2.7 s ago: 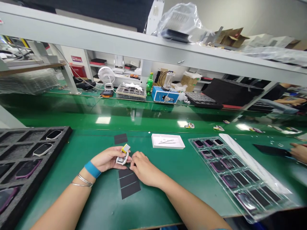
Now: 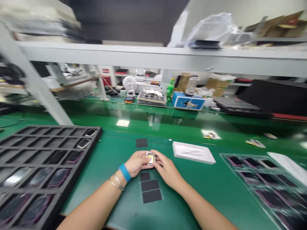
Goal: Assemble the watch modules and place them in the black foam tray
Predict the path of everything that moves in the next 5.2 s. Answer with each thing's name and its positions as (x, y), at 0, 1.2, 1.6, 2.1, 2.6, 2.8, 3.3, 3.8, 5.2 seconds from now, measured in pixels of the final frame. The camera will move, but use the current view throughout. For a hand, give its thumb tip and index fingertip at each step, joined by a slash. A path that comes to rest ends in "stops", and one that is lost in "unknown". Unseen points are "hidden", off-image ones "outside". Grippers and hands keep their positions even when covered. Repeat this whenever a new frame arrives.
white watch module: (151, 158) hidden (69, 142) stops
white watch module: (211, 135) (211, 135) (211, 135) (211, 135) (194, 132) (180, 121) (152, 157) (150, 159) (153, 159)
left hand: (156, 159)/(156, 155) (71, 140)/(74, 136) (145, 152)/(145, 154) (143, 151)/(144, 147) (147, 154)/(150, 152) (148, 154)/(150, 148) (154, 165)/(155, 150) (150, 165)/(150, 151) (150, 164)/(150, 152)
right hand: (154, 162)/(150, 151) (159, 156)/(156, 152) (161, 155)/(157, 154) (185, 132)/(183, 128) (192, 127)/(195, 126) (178, 122)/(181, 118) (154, 157)/(155, 149) (152, 162)/(151, 161) (155, 159)/(153, 160)

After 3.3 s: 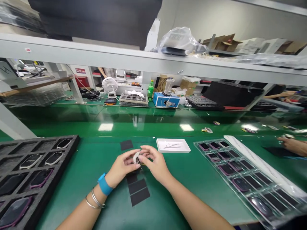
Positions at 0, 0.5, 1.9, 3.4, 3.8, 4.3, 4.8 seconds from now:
white watch module: (137, 158) (135, 160) (138, 160) (141, 166) (133, 164) (130, 168) (129, 166)
left hand: (140, 166)/(140, 150) (136, 166)/(135, 153) (136, 165)/(136, 153) (139, 167)/(140, 159) (136, 161)/(136, 158) (133, 164)/(135, 161) (132, 162)/(134, 159)
right hand: (139, 157)/(140, 149) (137, 163)/(136, 162) (141, 159)/(139, 160) (140, 158)/(135, 157) (138, 161)/(136, 159) (135, 173)/(134, 175) (141, 159)/(140, 161)

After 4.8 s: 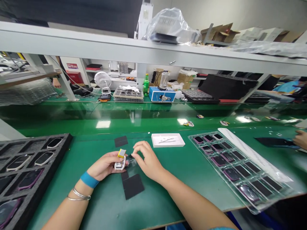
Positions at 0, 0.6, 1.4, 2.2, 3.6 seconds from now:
small black adhesive pad: (130, 157) (126, 162) (125, 164) hidden hidden
right hand: (133, 156)/(132, 158) (128, 163)/(131, 159) (128, 164)/(129, 162) (128, 160)/(129, 150) (125, 160)/(125, 148)

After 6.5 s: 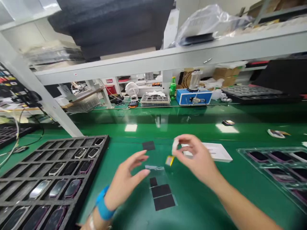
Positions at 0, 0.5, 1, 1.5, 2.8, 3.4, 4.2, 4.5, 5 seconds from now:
white watch module: (175, 146) (158, 158) (161, 161) (162, 162) (161, 162) (161, 161) (163, 166) (164, 169) (146, 166)
left hand: (146, 169)/(144, 152) (158, 159)/(160, 154) (159, 169)/(160, 155) (161, 171)/(160, 156) (161, 168)/(160, 155) (160, 165)/(158, 154) (162, 168)/(164, 159) (166, 169)/(167, 164) (151, 163)/(152, 160)
right hand: (176, 148)/(177, 139) (164, 165)/(163, 164) (164, 167)/(162, 165) (163, 168)/(162, 168) (166, 163)/(164, 164) (164, 164)/(164, 162) (168, 163)/(167, 156) (166, 163)/(162, 159) (156, 177)/(154, 176)

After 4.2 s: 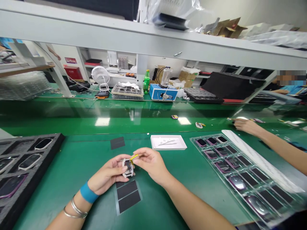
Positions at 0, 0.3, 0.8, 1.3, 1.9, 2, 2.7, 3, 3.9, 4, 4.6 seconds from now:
white watch module: (128, 168) (129, 170) (109, 171) (109, 175) (111, 168) (114, 165) (121, 170) (120, 170) (124, 168) (123, 168) (123, 163)
small black adhesive pad: hidden hidden hidden hidden (128, 165) (126, 162) (123, 169) (122, 170) hidden hidden hidden
left hand: (128, 167)/(131, 157) (133, 168)/(134, 162) (116, 164)/(118, 161) (116, 171)/(117, 166) (118, 163)/(118, 159) (120, 159)/(120, 156) (128, 162)/(126, 161) (128, 163)/(126, 162) (129, 168)/(130, 159) (130, 168)/(130, 161) (124, 159)/(128, 152)
right hand: (134, 161)/(134, 154) (133, 161)/(129, 157) (122, 176)/(120, 176) (123, 176)/(121, 178) (131, 164)/(131, 166) (131, 163)/(131, 165) (125, 170)/(128, 166) (127, 170)/(128, 167) (130, 159)/(128, 157) (130, 159)/(126, 157) (126, 165)/(119, 163)

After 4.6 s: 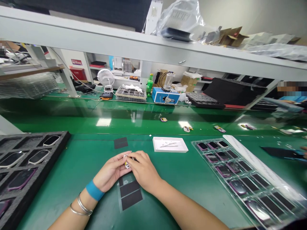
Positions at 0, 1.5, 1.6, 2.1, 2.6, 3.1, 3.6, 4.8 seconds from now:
white watch module: (128, 162) outside outside outside outside outside outside hidden
purple watch module: (164, 119) hidden (156, 121) (155, 120) (138, 124) (113, 176) (38, 156) (25, 139)
left hand: (128, 158)/(132, 152) outside outside outside (45, 147)/(40, 136) (130, 175)/(128, 157) (62, 153)/(49, 140) unknown

